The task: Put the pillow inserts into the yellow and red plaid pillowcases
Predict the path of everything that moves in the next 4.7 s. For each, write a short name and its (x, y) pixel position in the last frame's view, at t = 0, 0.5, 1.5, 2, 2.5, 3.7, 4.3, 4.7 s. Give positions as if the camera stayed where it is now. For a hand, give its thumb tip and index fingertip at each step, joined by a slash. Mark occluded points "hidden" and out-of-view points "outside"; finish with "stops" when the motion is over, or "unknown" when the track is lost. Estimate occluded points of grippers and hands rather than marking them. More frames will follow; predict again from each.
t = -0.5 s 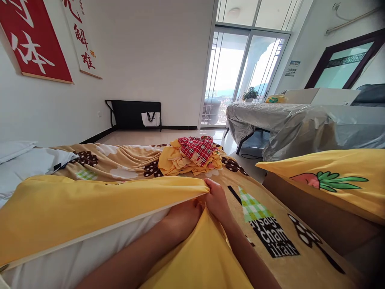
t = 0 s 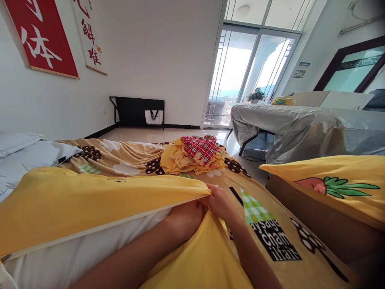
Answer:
yellow rabbit pillowcase: (126, 209) (127, 211) (125, 211) (130, 209) (136, 207) (134, 209) stops
white pillow insert: (75, 252) (73, 257) (73, 254) (80, 252) (90, 248) (91, 247) (90, 250) (94, 248)
left hand: (204, 210)/(206, 208) (204, 216)/(206, 206) (200, 213)/(204, 208) (201, 216)/(209, 209) (202, 213)/(207, 212) (198, 218)/(211, 206) (200, 222)/(217, 203) (200, 218)/(214, 203)
right hand: (206, 196)/(200, 199) (204, 202)/(207, 209) (202, 190)/(198, 188) (204, 193)/(197, 187) (206, 193)/(202, 191) (207, 199)/(205, 198) (212, 204)/(206, 200) (207, 202)/(203, 199)

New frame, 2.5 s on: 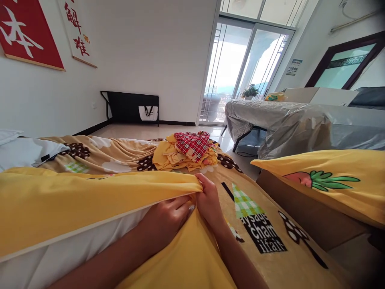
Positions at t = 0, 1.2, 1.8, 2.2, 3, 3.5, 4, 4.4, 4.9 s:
yellow rabbit pillowcase: (120, 207) (119, 208) (119, 210) (122, 210) (119, 208) (114, 211) (116, 210) stops
white pillow insert: (63, 254) (69, 251) (67, 255) (71, 252) (67, 251) (56, 257) (54, 255) (56, 256) (59, 257)
left hand: (190, 211)/(195, 209) (187, 215)/(201, 202) (189, 219)/(206, 200) (189, 215)/(203, 200) (187, 204)/(193, 200) (187, 193)/(192, 190) (191, 188)/(194, 186) unknown
right hand: (195, 190)/(191, 188) (196, 196)/(194, 195) (202, 200)/(195, 197) (197, 199)/(192, 195) (194, 192)/(188, 184) stops

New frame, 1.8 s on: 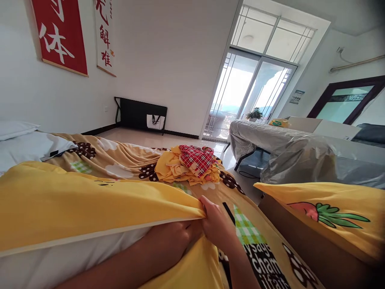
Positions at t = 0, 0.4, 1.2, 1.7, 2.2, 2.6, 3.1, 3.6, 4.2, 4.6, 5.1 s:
white pillow insert: (66, 258) (70, 256) (66, 253) (54, 259) (51, 257) (53, 258) (56, 260) (57, 259) (59, 257) (55, 259) (52, 260)
left hand: (190, 236)/(209, 218) (190, 232)/(206, 217) (189, 220)/(195, 217) (190, 208)/(194, 205) (194, 203)/(196, 201) unknown
right hand: (204, 218)/(198, 213) (199, 215)/(195, 211) (198, 208)/(191, 199) (197, 206)/(192, 199) (197, 207)/(191, 198) (196, 209)/(190, 199) (196, 208)/(191, 198) (194, 206)/(190, 198) (195, 208)/(190, 198) (194, 210)/(189, 200) (193, 206)/(190, 206)

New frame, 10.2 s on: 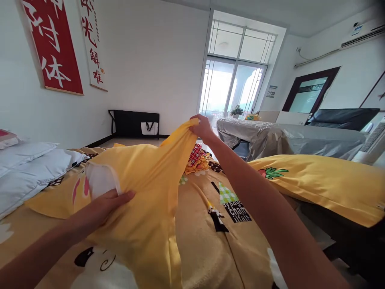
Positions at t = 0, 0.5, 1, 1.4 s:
yellow rabbit pillowcase: (132, 201) (123, 202) (129, 200) (136, 196)
left hand: (141, 195)/(137, 207) (173, 120)/(169, 124) (165, 100)/(154, 104) (157, 92)/(147, 98)
right hand: (190, 129)/(188, 121) (173, 112)/(169, 95) (143, 251)/(147, 220) (153, 240)/(150, 239)

